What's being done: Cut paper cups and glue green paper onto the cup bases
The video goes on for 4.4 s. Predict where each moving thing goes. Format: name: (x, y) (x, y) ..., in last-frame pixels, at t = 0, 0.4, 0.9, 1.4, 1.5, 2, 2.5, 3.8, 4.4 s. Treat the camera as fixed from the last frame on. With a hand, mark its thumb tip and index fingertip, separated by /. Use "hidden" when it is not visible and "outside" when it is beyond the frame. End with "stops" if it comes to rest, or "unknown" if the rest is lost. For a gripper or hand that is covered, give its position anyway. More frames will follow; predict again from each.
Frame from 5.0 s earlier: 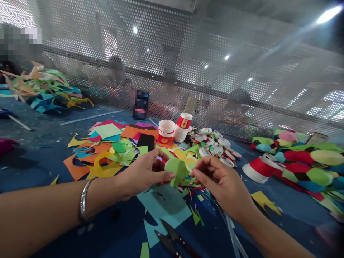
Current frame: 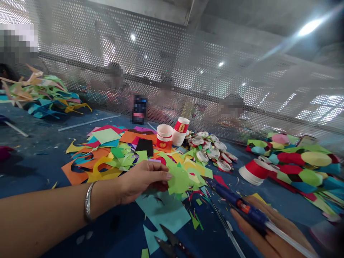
paper cup base covered with green paper: (178, 178) (174, 171) (171, 168) (170, 167) (171, 167) (172, 167) (172, 168) (170, 166) (168, 162)
blue hot glue gun: (240, 205) (227, 203) (221, 203) hidden hidden hidden hidden hidden hidden
left hand: (176, 175)/(171, 178) (172, 169)/(168, 173) (169, 162)/(163, 164) (168, 163)/(162, 164) (168, 163)/(162, 165) (169, 164)/(163, 166) (170, 165)/(164, 167) (168, 161)/(163, 162) (167, 159)/(161, 160)
right hand: (245, 221)/(233, 207) (243, 215)/(230, 199) (228, 206)/(219, 197) (194, 198)/(190, 202) (196, 195)/(191, 199) (201, 201)/(199, 200) (188, 201)/(185, 199) (187, 183)/(185, 187) (187, 183)/(185, 188)

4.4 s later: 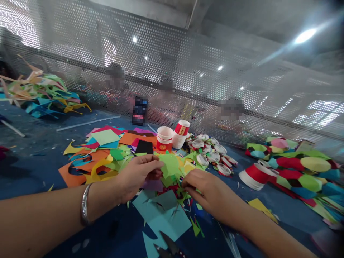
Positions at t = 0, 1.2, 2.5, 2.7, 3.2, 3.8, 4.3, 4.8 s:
paper cup base covered with green paper: (169, 166) (168, 166) (179, 187) (180, 187) (178, 184) (171, 169) (172, 160) (169, 158)
left hand: (168, 163)/(162, 163) (166, 160)/(160, 162) (178, 183)/(174, 187) (178, 185)/(176, 187) (176, 180)/(174, 184) (168, 163)/(164, 165) (167, 160)/(166, 160) (163, 154)/(161, 154)
right hand: (188, 188)/(186, 192) (185, 191)/(183, 192) (190, 178)/(191, 179) (189, 178)/(190, 177) (190, 175)/(191, 174) (184, 186)/(180, 189) (184, 185)/(179, 181) (187, 186)/(183, 186)

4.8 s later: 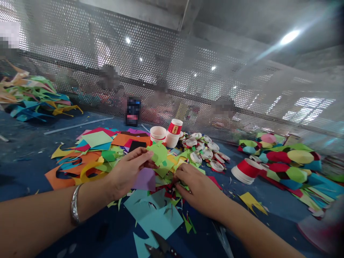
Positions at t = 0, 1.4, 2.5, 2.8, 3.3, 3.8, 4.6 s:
paper cup base covered with green paper: (160, 156) (160, 159) (164, 167) (168, 174) (168, 173) (168, 172) (169, 179)
left hand: (154, 153)/(151, 153) (156, 155)/(152, 157) (164, 167)/(159, 168) (165, 175)/(165, 173) (165, 174)/(164, 174) (166, 174)/(165, 171) (168, 175)/(159, 179)
right hand: (179, 184)/(175, 184) (173, 185)/(170, 185) (180, 171)/(183, 176) (180, 170)/(182, 174) (182, 166)/(184, 171) (179, 168)/(182, 174) (184, 166)/(187, 172)

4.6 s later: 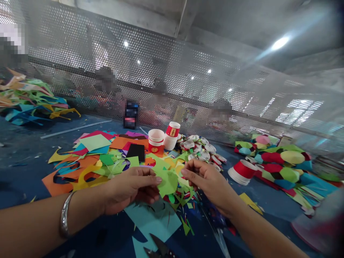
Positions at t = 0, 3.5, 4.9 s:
paper cup base covered with green paper: (167, 181) (167, 180) (171, 192)
blue hot glue gun: (213, 214) (224, 197) hidden
left hand: (166, 178)/(157, 182) (166, 181)/(158, 184) (170, 193)/(163, 190)
right hand: (181, 169)/(184, 175) (231, 202)/(225, 194) (185, 184)/(191, 195)

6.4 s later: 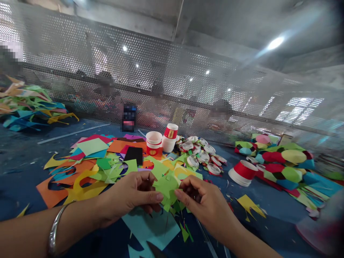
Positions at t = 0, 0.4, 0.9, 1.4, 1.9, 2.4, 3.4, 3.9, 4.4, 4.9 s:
paper cup base covered with green paper: (167, 191) (167, 191) (167, 191) (167, 192) (168, 186) (171, 201) (175, 220) (176, 220) (168, 196) (158, 181)
left hand: (166, 197)/(160, 190) (166, 197)/(157, 189) (166, 196)/(160, 188) (164, 193)/(162, 191) (154, 192)/(164, 189) (151, 199)/(165, 203) (160, 225)/(170, 227) (160, 225)/(170, 229) (155, 205)/(166, 208) (153, 191)/(160, 184)
right hand: (176, 190)/(181, 196) (179, 190)/(181, 197) (178, 190)/(180, 197) (177, 191)/(180, 198) (186, 178)/(186, 196) (184, 180)/(183, 197) (180, 190)/(184, 206) (181, 190)/(187, 210) (189, 184)/(193, 194) outside

